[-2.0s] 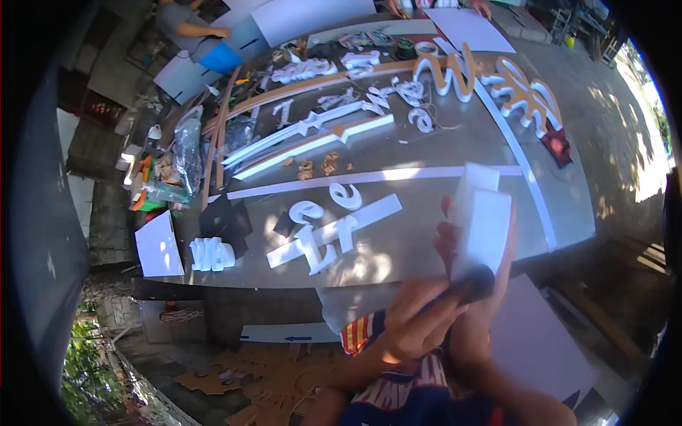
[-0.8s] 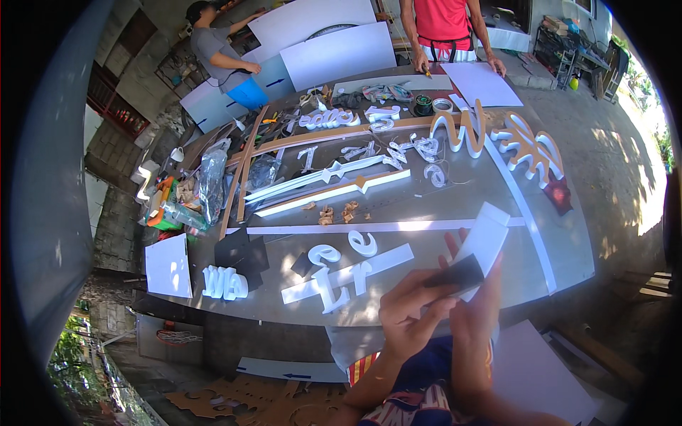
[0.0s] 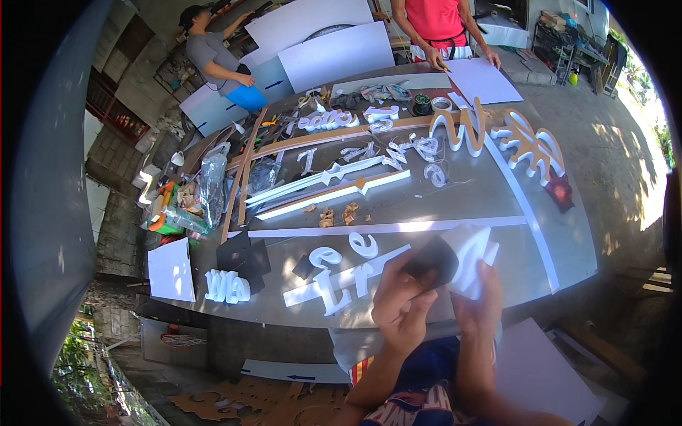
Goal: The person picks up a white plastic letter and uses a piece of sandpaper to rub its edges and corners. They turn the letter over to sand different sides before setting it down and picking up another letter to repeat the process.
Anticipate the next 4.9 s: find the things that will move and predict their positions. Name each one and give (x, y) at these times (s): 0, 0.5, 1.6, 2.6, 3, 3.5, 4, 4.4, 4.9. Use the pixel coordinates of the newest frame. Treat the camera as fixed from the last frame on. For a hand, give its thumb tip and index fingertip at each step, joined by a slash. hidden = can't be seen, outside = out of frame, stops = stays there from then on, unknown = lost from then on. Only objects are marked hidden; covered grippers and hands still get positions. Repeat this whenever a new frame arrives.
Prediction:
white plastic letter: (469, 261) (460, 252) (461, 267) (462, 275) (470, 278) (475, 278) (482, 275) (476, 271) (474, 268)
dark folded sandpaper piece: (432, 261) (454, 260) (449, 305) (462, 296) (470, 298) (474, 299) (481, 296) (464, 297) (466, 290)
left hand: (431, 290)/(430, 278) (438, 270)/(446, 258) (434, 315)/(435, 307) (430, 311)/(450, 301) (459, 317)/(463, 283) (467, 321)/(468, 284) (477, 325)/(472, 280) (466, 319)/(457, 282) (461, 315)/(455, 279)
right hand: (481, 262)/(475, 232) (491, 254)/(468, 246) (495, 266)/(475, 253) (479, 292)/(484, 260) (485, 296)/(500, 262) (488, 295)/(503, 263) (498, 292)/(515, 261) (491, 285)/(507, 258) (485, 282)/(511, 256)

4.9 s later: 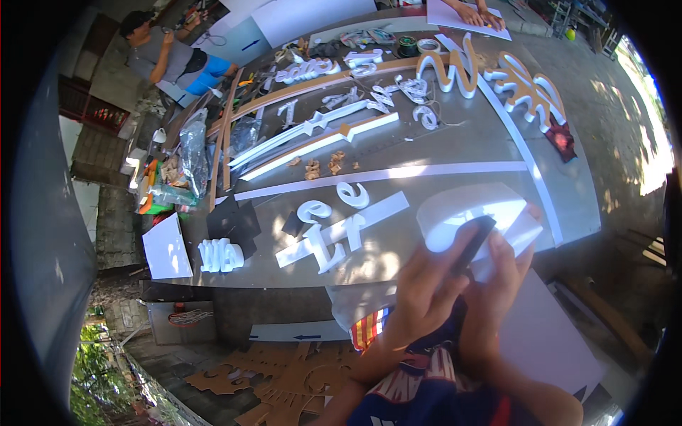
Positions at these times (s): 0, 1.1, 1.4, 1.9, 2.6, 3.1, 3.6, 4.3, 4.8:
white plastic letter: (480, 218) (504, 228) (511, 227) (491, 221) (471, 223) (486, 220) (491, 201) (497, 201) (500, 199)
dark folded sandpaper piece: (471, 245) (470, 287) (456, 291) (490, 280) (487, 264) (479, 263) (482, 256) (488, 255) (493, 254)
left hand: (466, 275)/(457, 231) (452, 312)/(469, 280) (436, 322)/(454, 284) (477, 304)/(477, 261) (463, 275)/(471, 248) (466, 282)/(468, 243) (463, 273)/(472, 245) (473, 274)/(485, 250) (466, 254)/(499, 233)
right hand: (493, 236)/(520, 206) (546, 241)/(523, 207) (545, 218)/(518, 203) (537, 227)/(510, 205) (515, 228)/(497, 206) (526, 226)/(511, 203) (528, 223)/(506, 189) (542, 231)/(520, 209) (540, 226)/(522, 203)

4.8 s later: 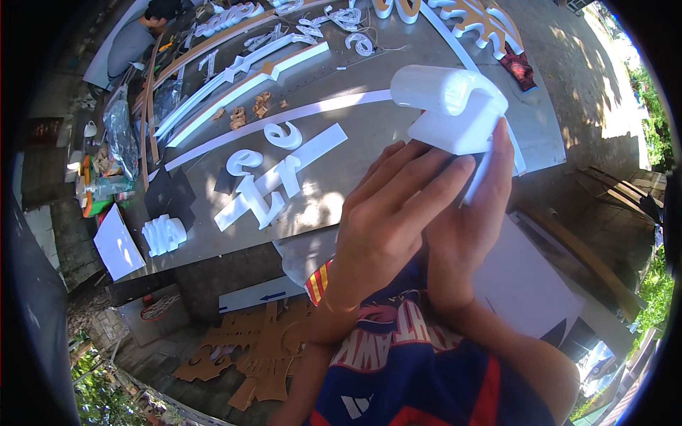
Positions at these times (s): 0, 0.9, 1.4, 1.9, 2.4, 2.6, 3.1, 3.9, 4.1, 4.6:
white plastic letter: (453, 112) (449, 130) (450, 134) (444, 126) (439, 119) (432, 124) (420, 124) (430, 104) (425, 110) (435, 129)
dark folded sandpaper piece: (453, 183) (429, 181) (427, 192) (430, 188) (432, 185) (445, 195) (442, 198) (382, 169) (409, 140) (415, 164)
left hand: (416, 186)/(457, 154) (408, 211)/(448, 174) (401, 215)/(441, 181) (402, 212)/(444, 174) (405, 208)/(440, 177) (418, 212)/(445, 172) (409, 209)/(434, 174) (360, 182)/(339, 158) (384, 148)/(365, 131) (429, 154)/(399, 145)

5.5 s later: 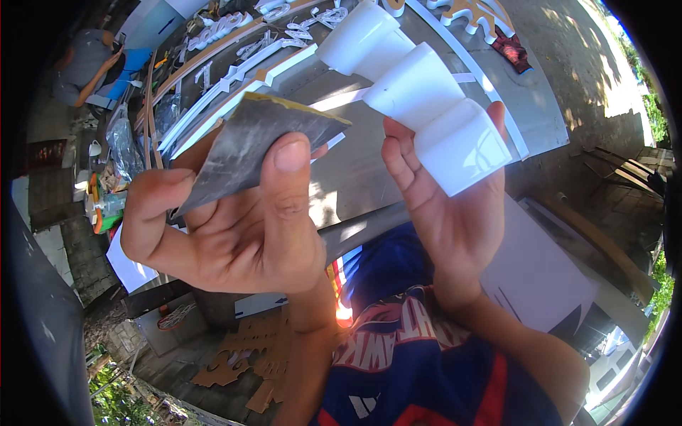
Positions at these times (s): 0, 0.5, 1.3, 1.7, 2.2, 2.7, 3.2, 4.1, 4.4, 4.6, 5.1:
white plastic letter: (419, 94) (415, 89) (436, 112) (437, 113) (395, 105) (380, 113) (375, 112) (360, 116) (350, 119) (350, 131) (355, 126)
dark folded sandpaper piece: (256, 147) (403, 132) (417, 125) (398, 128) (357, 120) (391, 133) (389, 120) (353, 120) (313, 134) (303, 167) (312, 162)
left hand: (263, 132)/(148, 149) (386, 110)/(282, 69) (409, 142)/(412, 120) (409, 135)/(291, 130) (386, 146)/(365, 137) (392, 184)/(335, 135) (388, 178)/(324, 135) (361, 164)/(273, 133) (349, 140)/(243, 126) (342, 157)/(247, 170) (342, 164)/(235, 187)
right hand: (499, 113)/(435, 86) (507, 117)/(453, 83) (514, 142)/(471, 119) (503, 141)/(451, 119) (506, 146)/(447, 122) (508, 148)/(435, 123) (504, 149)/(425, 130) (462, 150)/(400, 130) (460, 141)/(390, 125) (457, 156)/(393, 122) (465, 149)/(375, 130)

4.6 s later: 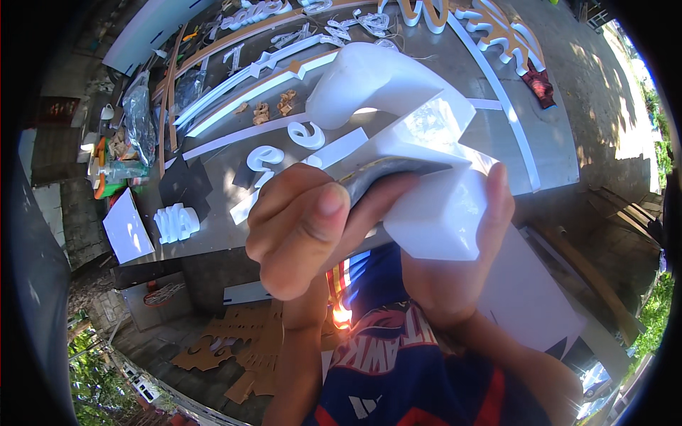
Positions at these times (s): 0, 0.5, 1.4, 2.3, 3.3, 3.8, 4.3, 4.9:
white plastic letter: (416, 144) (422, 140) (440, 135) (438, 153) (470, 172) (471, 176) (463, 174) (454, 160)
dark folded sandpaper piece: (386, 170) (403, 169) (333, 249) (281, 177) (383, 235) (412, 240) (389, 229) (365, 198)
left hand: (409, 167)/(350, 163) (412, 175)/(343, 178) (374, 223)/(221, 228) (313, 149)/(195, 151) (429, 214)/(375, 198) (434, 202)/(400, 199) (423, 203)/(383, 186) (397, 166)/(351, 169)
right hand: (505, 187)/(455, 144) (510, 181)/(443, 149) (506, 158)/(434, 125) (515, 184)/(476, 129) (554, 195)/(466, 150) (557, 204)/(506, 173) (551, 200)/(477, 150) (549, 188)/(480, 138)

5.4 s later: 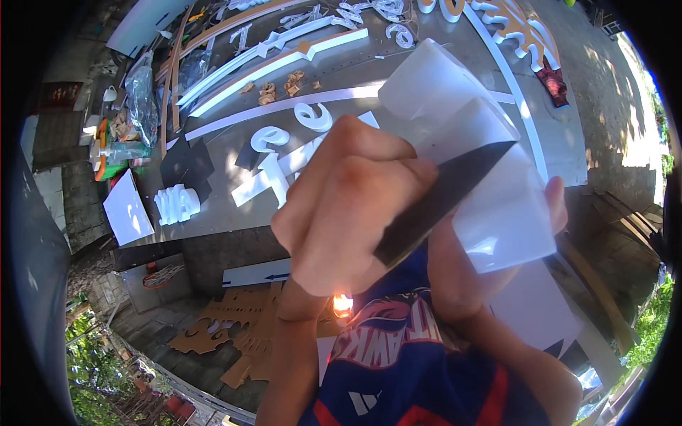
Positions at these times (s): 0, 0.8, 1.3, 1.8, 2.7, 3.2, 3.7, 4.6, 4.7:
white plastic letter: (474, 154) (456, 147) (454, 111) (465, 132) (467, 145) (448, 142) (469, 146) (462, 181) (461, 181)
dark folded sandpaper piece: (442, 200) (354, 155) (292, 177) (477, 218) (477, 210) (446, 202) (395, 199) (437, 149) (431, 145)
left hand: (445, 164)/(393, 138) (419, 170)/(324, 128) (298, 160)/(232, 137) (499, 231)/(438, 170) (493, 224)/(434, 152) (482, 228)/(404, 168) (375, 195)/(334, 180) (449, 164)/(384, 66) (450, 161)/(378, 64)
right hand: (562, 178)/(497, 125) (546, 166)/(474, 122) (534, 149)/(481, 108) (536, 166)/(490, 136) (554, 173)/(487, 133) (516, 154)/(465, 130) (567, 172)/(474, 104) (569, 208)/(453, 133) (570, 214)/(454, 138)

